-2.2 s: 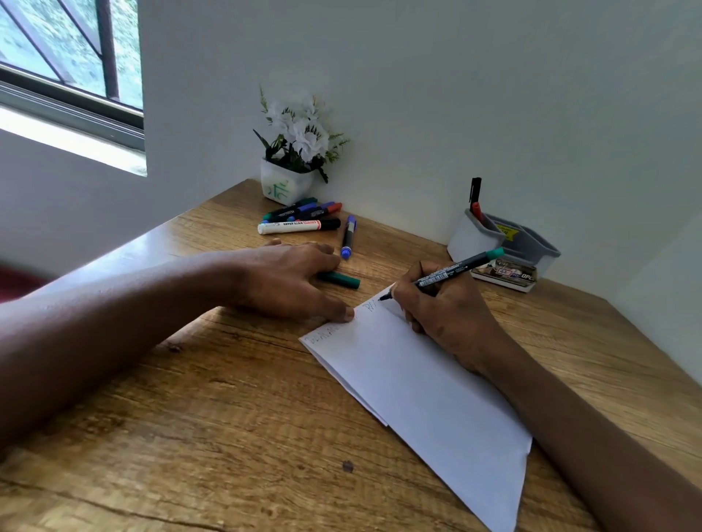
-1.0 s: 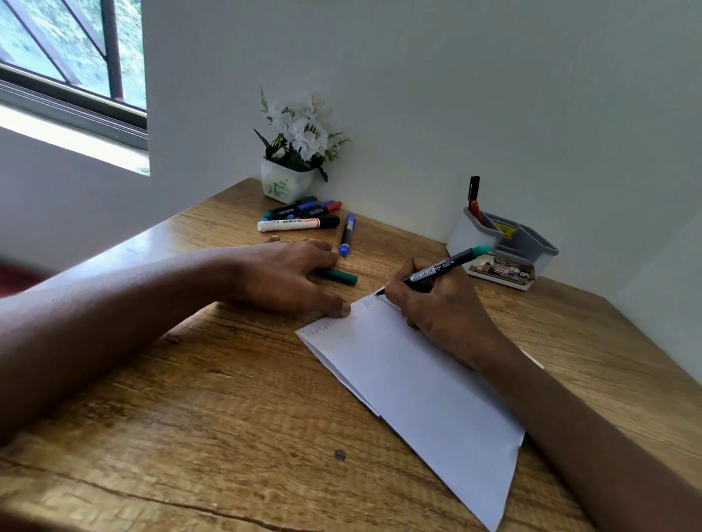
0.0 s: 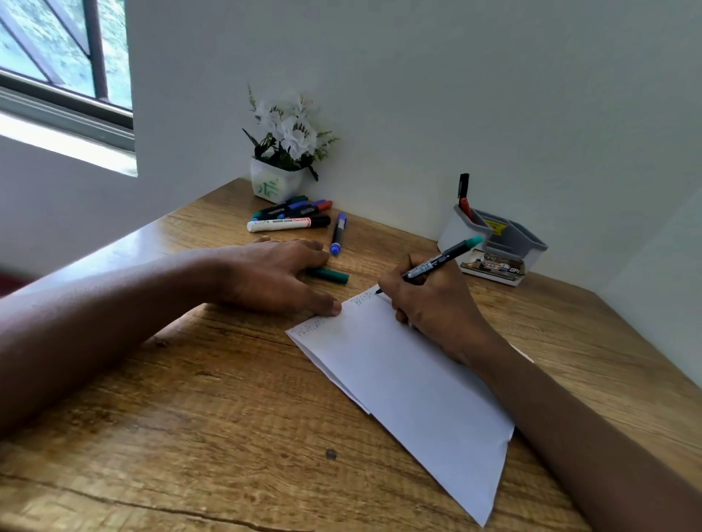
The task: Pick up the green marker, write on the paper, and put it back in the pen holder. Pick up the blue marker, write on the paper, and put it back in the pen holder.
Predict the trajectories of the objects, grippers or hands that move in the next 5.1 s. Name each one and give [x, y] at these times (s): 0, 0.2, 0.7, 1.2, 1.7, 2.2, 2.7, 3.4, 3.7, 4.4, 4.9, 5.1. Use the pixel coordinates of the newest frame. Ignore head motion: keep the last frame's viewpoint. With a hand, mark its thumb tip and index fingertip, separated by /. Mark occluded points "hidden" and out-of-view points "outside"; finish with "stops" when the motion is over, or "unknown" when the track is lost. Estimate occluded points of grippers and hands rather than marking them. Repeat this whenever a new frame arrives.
green marker with black barrel: [432, 264] [447, 263] [443, 272] [444, 269] [431, 265] [433, 261] [450, 251] [494, 184] [468, 195] [470, 200] stops
green marker cap: [330, 275] [330, 276] [340, 260] [354, 263] [373, 271] [416, 235] [455, 202] [508, 156] [468, 185] [469, 193] stops
blue marker with black and silver barrel: [338, 234] [338, 234] [338, 234] [338, 234] [338, 234] [338, 234] [338, 234] [338, 234] [338, 234] [338, 234] [388, 200] [422, 257]
blue marker cap: [341, 218] [341, 218] [341, 218] [341, 218] [341, 218] [341, 218] [341, 218] [341, 218] [341, 218] [341, 218] [373, 183] [398, 235]
left hand: [343, 299]/[338, 251] [347, 300]/[342, 252] [338, 262]/[346, 252] [350, 266]/[357, 262] [370, 274]/[371, 267] [372, 270]/[365, 273] [366, 308]/[342, 245] [358, 311]/[343, 247] [357, 309]/[342, 248] [354, 307]/[338, 253] [353, 302]/[337, 249] [354, 270]/[343, 217]
right hand: [381, 276]/[393, 287] [394, 269]/[399, 275] [411, 260]/[396, 256] [412, 258]/[398, 262] [391, 258]/[395, 266] [392, 253]/[380, 260] [463, 220]/[442, 215] [497, 172]/[507, 142] [469, 190]/[470, 166] [343, 210]/[343, 213] [384, 204]/[378, 189] [406, 246]/[396, 228]

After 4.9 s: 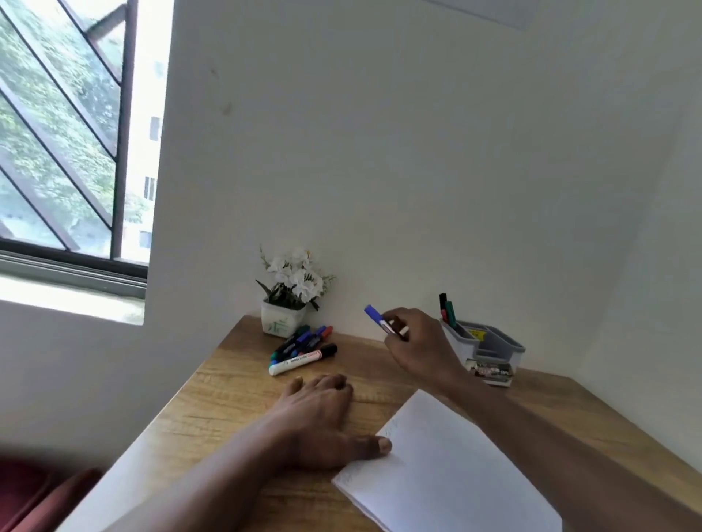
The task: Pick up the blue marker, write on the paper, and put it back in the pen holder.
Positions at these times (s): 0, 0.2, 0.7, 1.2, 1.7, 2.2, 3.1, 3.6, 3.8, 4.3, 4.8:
blue marker with black and silver barrel: [391, 330] [437, 386] [437, 400] [439, 420] [440, 403] [444, 401] [452, 406] [439, 391] [435, 393] [441, 393] [442, 395]
blue marker cap: [373, 314] [408, 364] [401, 383] [396, 398] [386, 378] [351, 407] stops
left hand: [387, 439]/[354, 381] [383, 407]/[358, 353] [408, 388]/[408, 363] [409, 398]/[414, 388] [390, 384]/[393, 373] [363, 409]/[354, 399] [392, 433]/[353, 374] [388, 421]/[349, 374] stops
right hand: [389, 334]/[381, 322] [422, 378]/[410, 363] [423, 396]/[408, 381] [417, 405]/[396, 389] [430, 398]/[406, 370] [434, 387]/[418, 371] [413, 410]/[408, 407] [402, 404]/[408, 410] [398, 408]/[410, 414] [402, 407]/[420, 417] [403, 411]/[423, 421]

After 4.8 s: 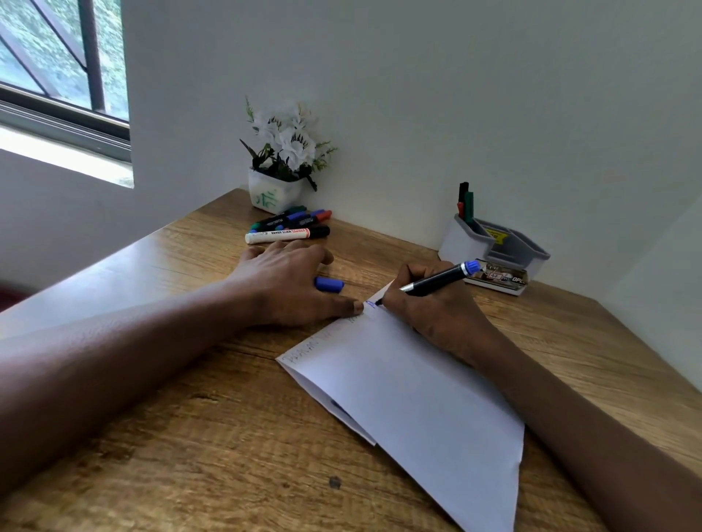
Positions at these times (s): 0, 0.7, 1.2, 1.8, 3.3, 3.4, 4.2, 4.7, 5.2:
blue marker with black and silver barrel: [431, 283] [439, 278] [434, 281] [435, 278] [457, 264] [457, 267] [428, 271] [442, 263] [531, 232]
blue marker cap: [329, 284] [329, 284] [330, 285] [330, 284] [334, 263] [340, 256] [359, 269] [381, 257] [542, 186]
left hand: [365, 301]/[333, 258] [365, 301]/[334, 258] [364, 299]/[334, 261] [363, 301]/[333, 263] [344, 271]/[344, 263] [348, 264]/[350, 254] [364, 284]/[368, 268] [381, 276]/[384, 260] [360, 298]/[354, 269]
right hand: [383, 295]/[403, 306] [391, 287]/[403, 294] [388, 293]/[400, 300] [391, 286]/[405, 296] [432, 251]/[412, 247] [431, 257]/[414, 254] [412, 266]/[401, 274] [434, 248]/[410, 247] [525, 225]/[540, 201]

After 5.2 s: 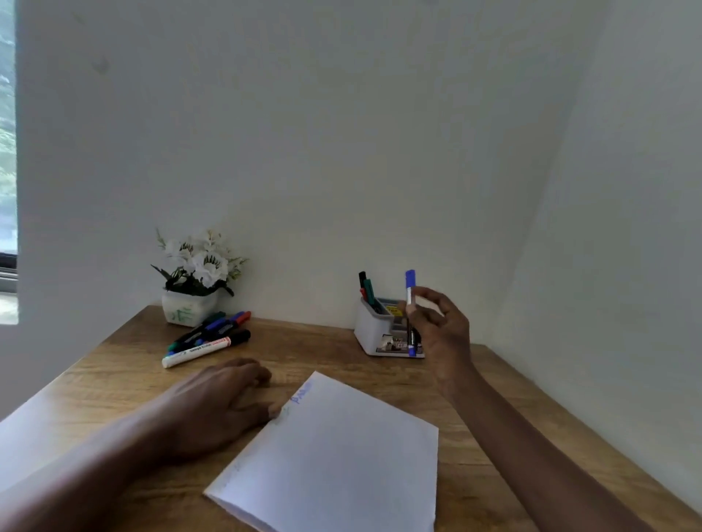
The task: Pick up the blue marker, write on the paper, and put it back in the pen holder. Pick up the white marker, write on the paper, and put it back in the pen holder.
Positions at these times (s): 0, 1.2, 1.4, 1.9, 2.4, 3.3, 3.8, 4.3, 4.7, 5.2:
blue marker with black and silver barrel: [411, 314] [377, 301] stops
blue marker cap: [410, 279] [376, 288] stops
white marker: [205, 349] [205, 349] [205, 349] [212, 347] [331, 328] [327, 363] [336, 350] [321, 396] [319, 388] [303, 404]
black marker cap: [240, 337] [240, 337] [240, 337] [246, 336] [297, 355] [274, 385] [245, 374] [245, 388] stops
folded white paper: [335, 461] [335, 461] [335, 461] [335, 461] [335, 461] [335, 461] [335, 461] [335, 444] stops
left hand: [283, 403]/[277, 372] [280, 406]/[277, 371] [279, 407]/[275, 373] [280, 405]/[275, 369] [281, 389]/[279, 346] [271, 376]/[297, 372] [257, 387]/[255, 368] [265, 394]/[256, 363] [259, 403]/[253, 364] [260, 402]/[251, 365]
right hand: [407, 307]/[413, 288] [325, 309]/[313, 288] [271, 333]/[262, 324] [243, 340]/[219, 330] [301, 348]/[311, 334] [301, 360]/[285, 376] [307, 351]/[293, 356] [289, 419]/[287, 375] [277, 381]/[259, 394] [256, 426]/[270, 429]

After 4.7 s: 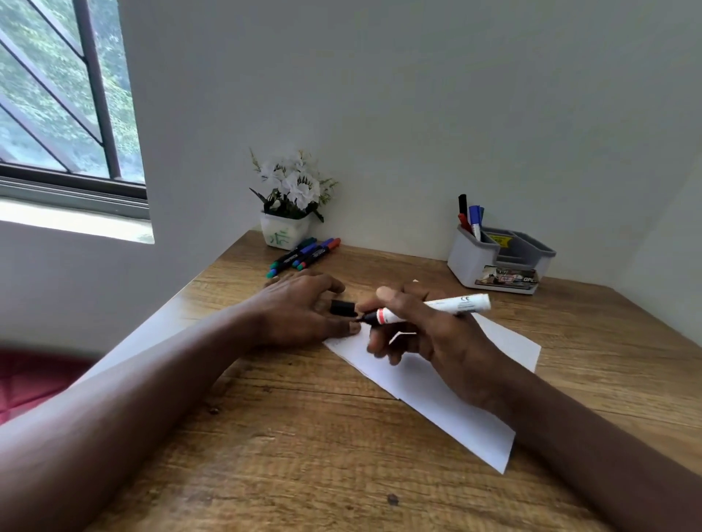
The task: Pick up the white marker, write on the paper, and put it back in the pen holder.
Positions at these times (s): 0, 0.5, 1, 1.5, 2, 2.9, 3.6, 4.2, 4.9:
white marker: [428, 308] [406, 323] [401, 326] [409, 323] [407, 322] [408, 316] [415, 312] [427, 302] [429, 291]
black marker cap: [343, 308] [342, 308] [342, 308] [342, 308] [342, 308] [342, 309] [342, 308] [343, 306] [355, 291]
left hand: [358, 321]/[349, 285] [359, 320]/[347, 286] [359, 319]/[346, 287] [358, 320]/[347, 289] [359, 320]/[348, 286] [355, 315]/[347, 283] [355, 317]/[347, 283] [350, 310]/[345, 284] [346, 295]/[356, 289]
right hand: [381, 298]/[362, 310] [359, 340]/[374, 344] [356, 339]/[368, 344] [359, 341]/[375, 345] [361, 339]/[376, 341] [363, 331]/[378, 334] [369, 322]/[385, 329] [385, 304]/[385, 307] [406, 281]/[384, 285]

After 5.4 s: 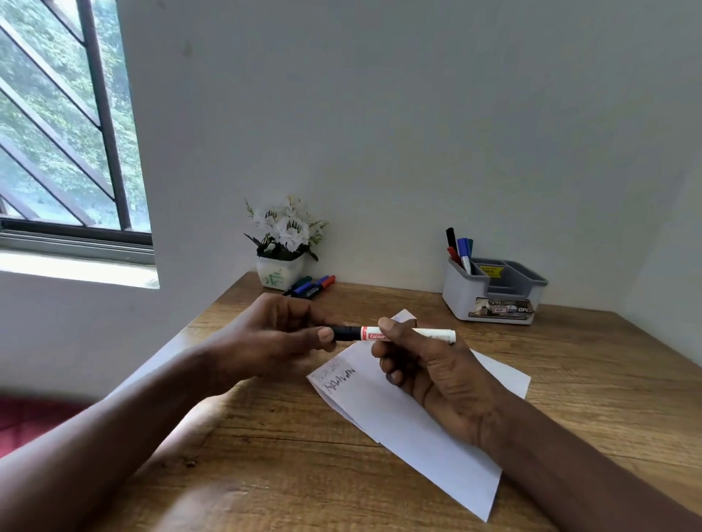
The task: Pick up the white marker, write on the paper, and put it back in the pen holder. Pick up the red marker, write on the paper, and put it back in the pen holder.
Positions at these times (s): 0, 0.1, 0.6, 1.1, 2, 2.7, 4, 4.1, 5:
white marker: [396, 333] [395, 332] [405, 323] [415, 317] [521, 237] hidden [512, 257] stops
black marker cap: [347, 333] [346, 330] [355, 325] [400, 276] [525, 209] [513, 243] stops
red marker with black barrel: [318, 289] [318, 289] [318, 289] [318, 289] [318, 289] [318, 289] [340, 289] [355, 283] [399, 317]
left hand: [336, 332]/[337, 335] [331, 331]/[335, 328] [342, 325]/[344, 325] [342, 356]/[332, 311] [346, 353]/[345, 319] [347, 354]/[345, 319] [345, 355]/[342, 320] [345, 355]/[342, 319] [374, 344]/[381, 325]
right hand: [380, 326]/[373, 335] [379, 326]/[368, 333] [394, 306]/[377, 323] [419, 292]/[403, 290] [524, 237]/[531, 199] [502, 246]/[495, 214] [352, 284]/[348, 281] [368, 284]/[362, 279] [378, 311]/[373, 321]

